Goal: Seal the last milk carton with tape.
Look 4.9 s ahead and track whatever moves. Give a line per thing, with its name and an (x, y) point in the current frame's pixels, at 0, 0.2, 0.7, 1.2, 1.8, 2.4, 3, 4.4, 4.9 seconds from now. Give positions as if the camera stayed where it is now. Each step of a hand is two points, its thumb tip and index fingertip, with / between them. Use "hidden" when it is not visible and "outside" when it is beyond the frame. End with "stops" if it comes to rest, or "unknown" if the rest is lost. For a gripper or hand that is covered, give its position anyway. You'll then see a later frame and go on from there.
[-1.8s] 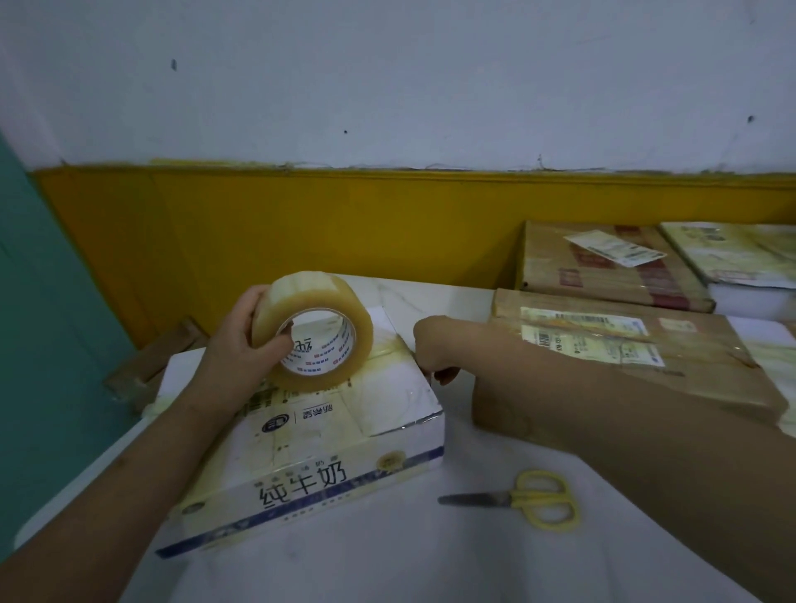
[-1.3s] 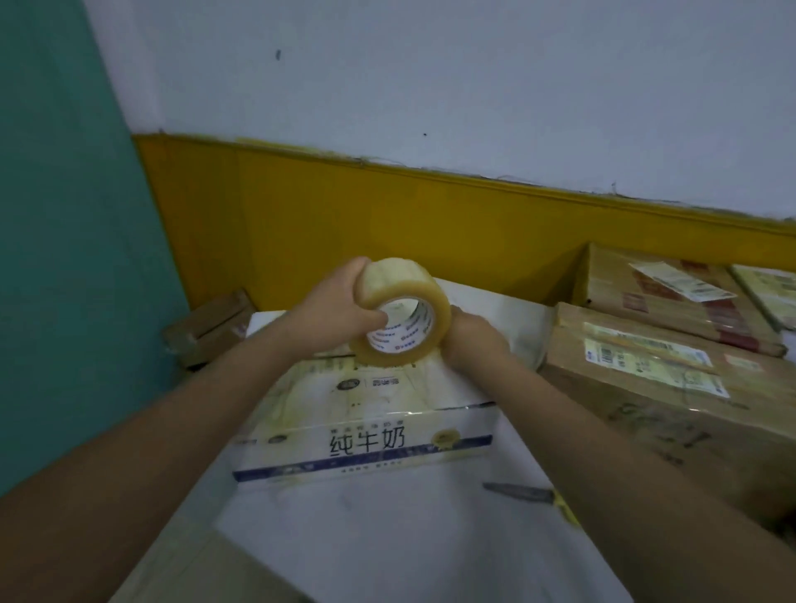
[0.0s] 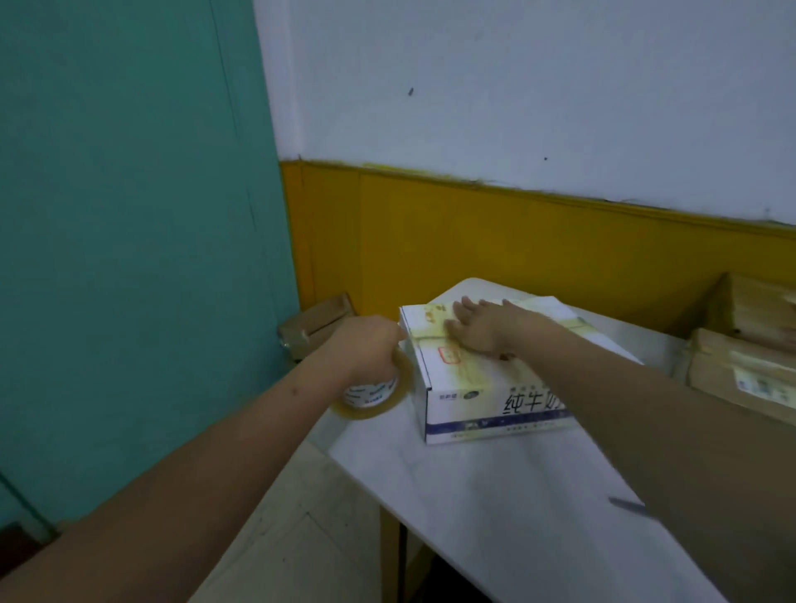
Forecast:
white milk carton with blue stripe and blue handle: (510, 373) (519, 364) (524, 341) (538, 349) stops
roll of clear packing tape: (371, 383) (367, 381) (426, 387) (430, 387) (485, 419) (463, 439) (464, 438) (424, 489) (409, 499)
yellow-handled scissors: (637, 507) (637, 507) (637, 507) (637, 507) (647, 418) (500, 312) (561, 407) (540, 465) (553, 472)
left hand: (387, 359)/(398, 342) (385, 359)/(390, 341) (460, 348)/(449, 370) (461, 350)/(457, 368) (511, 377)/(520, 396) (501, 394)/(507, 422) (496, 389)/(502, 417) (459, 420)/(468, 421) (437, 415)/(444, 420)
right hand: (443, 319)/(461, 310) (403, 330)/(440, 309) (449, 342)/(445, 311) (702, 470)/(707, 480) (684, 455)/(699, 456) (496, 307)/(504, 338) (539, 389)/(592, 449) (571, 479)/(572, 475) (433, 404)/(447, 410)

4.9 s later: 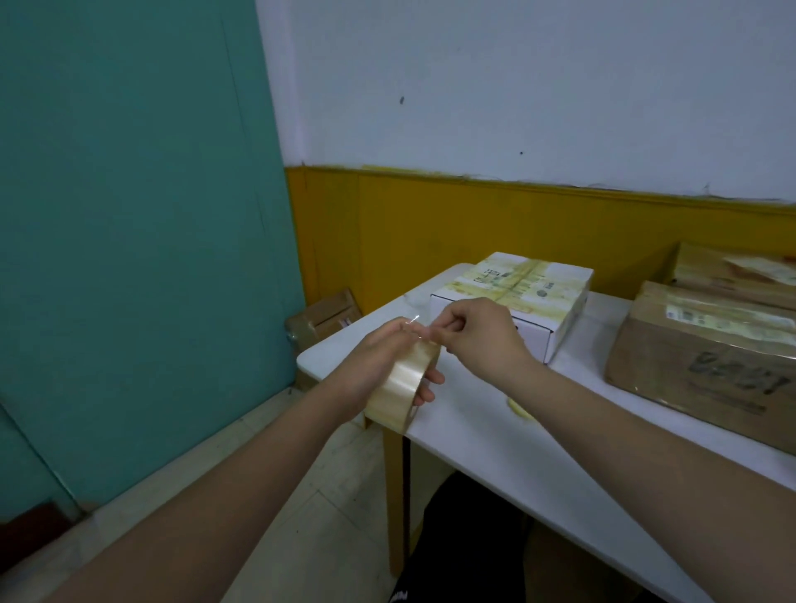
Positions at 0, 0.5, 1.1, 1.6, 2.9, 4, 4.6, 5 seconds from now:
white milk carton with blue stripe and blue handle: (516, 298) (516, 298) (516, 298) (512, 298) (520, 265) (490, 245) (446, 320) (446, 320)
roll of clear packing tape: (402, 384) (363, 469) (378, 480) (390, 473) (390, 473) (390, 473) (390, 473) (390, 480)
left hand: (423, 334)/(429, 341) (409, 395)/(374, 382) (410, 392)/(371, 363) (441, 290)/(423, 286) (483, 273)/(476, 272) (468, 167)/(442, 146) (412, 263)/(412, 251) (403, 415)/(378, 418)
right hand: (420, 329)/(431, 335) (415, 374)/(427, 387) (419, 383)/(446, 382) (483, 310)/(495, 297) (539, 306)/(571, 270) (582, 190)/(567, 231) (509, 278)/(510, 311) (412, 353)/(417, 386)

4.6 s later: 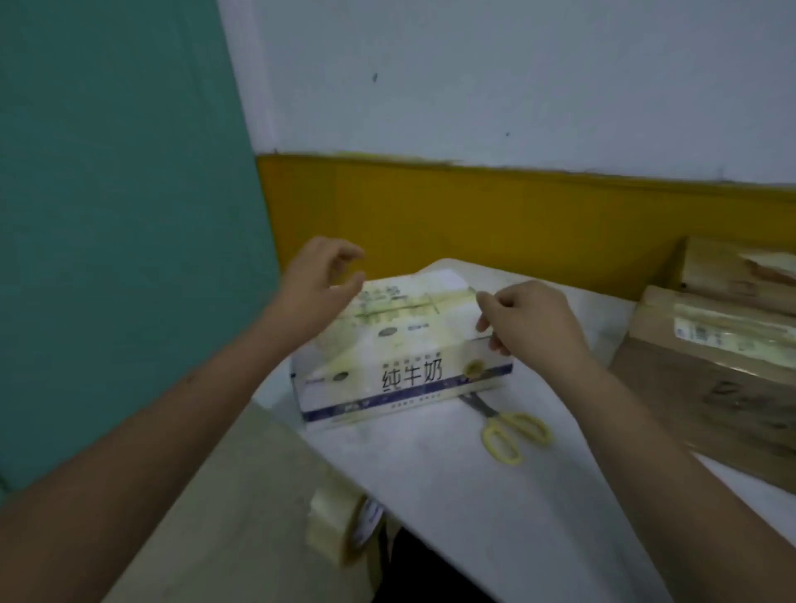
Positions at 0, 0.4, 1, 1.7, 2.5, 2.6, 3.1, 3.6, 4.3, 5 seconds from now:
white milk carton with blue stripe and blue handle: (398, 346) (398, 346) (398, 346) (398, 346) (394, 346) (394, 342) (391, 346) (430, 286) (536, 368) (540, 373)
roll of clear packing tape: (346, 522) (338, 535) (281, 528) (538, 413) (568, 418) (565, 418) (551, 404) (551, 404) (551, 404) (528, 372)
left hand: (362, 272)/(363, 256) (348, 462)/(325, 459) (347, 469)/(348, 480) (560, 351)/(488, 302) (559, 341)/(523, 314) (551, 339)/(522, 313) (336, 343)/(298, 338) (344, 236)/(346, 251) (500, 165)/(474, 212) (653, 321)/(634, 368)
right hand: (479, 290)/(480, 331) (358, 386)/(364, 427) (331, 423)/(324, 455) (487, 292)/(486, 291) (475, 314)/(468, 278) (467, 315)/(459, 300) (482, 338)/(460, 306) (525, 283)/(513, 282) (715, 314)/(730, 341) (667, 274)/(681, 320)

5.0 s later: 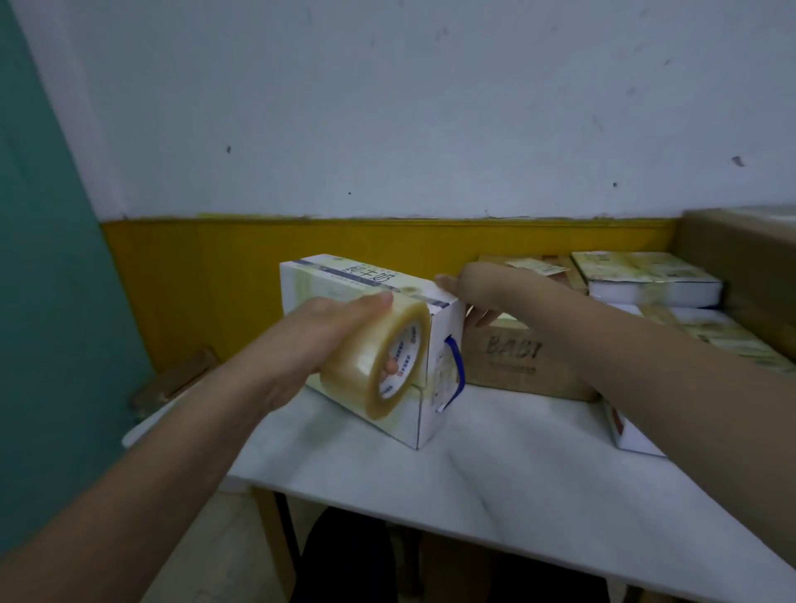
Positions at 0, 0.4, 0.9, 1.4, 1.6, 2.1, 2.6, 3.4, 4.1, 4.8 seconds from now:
white milk carton with blue stripe and blue handle: (371, 342) (362, 334) (386, 334) (431, 283) (438, 282) (424, 267) (344, 291) (414, 335) (416, 343) (472, 264)
roll of clear packing tape: (377, 354) (376, 376) (364, 407) (308, 388) (332, 386) (303, 307) (257, 205) (344, 318) (370, 344) (361, 329)
left hand: (393, 288)/(403, 318) (380, 312)/(387, 337) (377, 342)/(369, 381) (339, 329)/(306, 357) (360, 327)/(318, 354) (280, 291)/(281, 283) (279, 224)/(297, 232) (334, 333)/(332, 320) (351, 354)/(342, 346) (333, 310)/(368, 258)
right hand: (436, 274)/(455, 300) (399, 278)/(440, 310) (414, 283)/(437, 278) (495, 254)/(504, 270) (510, 259)/(513, 274) (508, 291)/(484, 305) (405, 325)/(420, 302) (439, 278)/(445, 261) (403, 289)/(431, 276) (546, 248)/(535, 264)

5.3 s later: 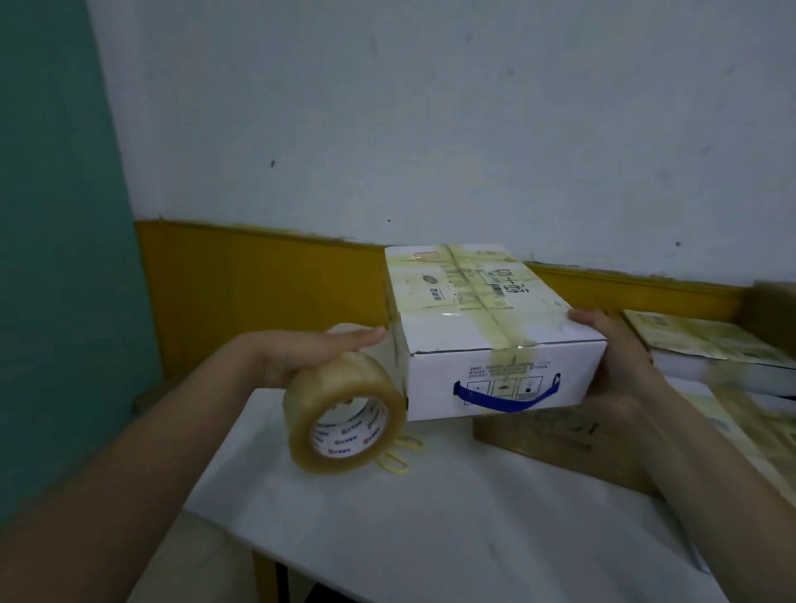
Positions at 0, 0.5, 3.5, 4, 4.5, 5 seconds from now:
white milk carton with blue stripe and blue handle: (485, 329) (317, 338) (310, 371) stops
roll of clear packing tape: (345, 413) (270, 442) (302, 468) (299, 472) (281, 495) (217, 557)
yellow-handled scissors: (396, 453) (396, 453) (385, 416) (366, 411) (417, 452) (399, 442)
left hand: (385, 326)/(377, 353) (300, 343)/(305, 358) (335, 406)/(342, 430) (334, 409)/(341, 428) (303, 428)/(314, 434) (250, 467)/(263, 468)
right hand: (560, 309)/(547, 327) (394, 291)/(388, 305) (374, 409)/(408, 444) (356, 415)/(370, 456) (459, 501)/(445, 476) (247, 453)/(271, 460)

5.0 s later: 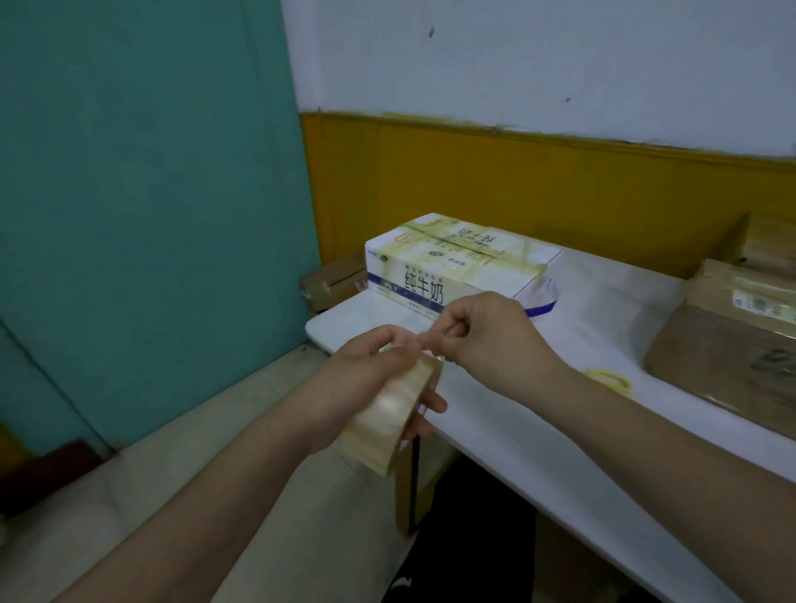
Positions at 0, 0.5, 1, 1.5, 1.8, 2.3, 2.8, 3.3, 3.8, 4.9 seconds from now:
white milk carton with blue stripe and blue handle: (463, 264) (463, 264) (463, 264) (468, 279) (468, 281) (464, 281) (462, 270) (463, 282) (529, 241) (617, 250)
roll of clear packing tape: (389, 413) (378, 462) (403, 460) (399, 451) (399, 451) (399, 451) (399, 451) (399, 451) hidden hidden
left hand: (419, 347)/(426, 351) (423, 382)/(385, 347) (423, 369)/(387, 338) (413, 223)/(406, 217) (418, 248)/(371, 224) (417, 250)/(363, 231) (415, 250)/(381, 255) (402, 260)/(392, 255) (457, 240)/(469, 236) (560, 217)/(548, 223)
right hand: (414, 334)/(435, 345) (431, 358)/(448, 369) (443, 356)/(462, 344) (499, 299)/(494, 283) (521, 299)/(513, 275) (532, 282)/(549, 259) (541, 300)/(554, 266) (551, 300)/(558, 270) (650, 230)/(631, 214) (652, 267)/(688, 253)

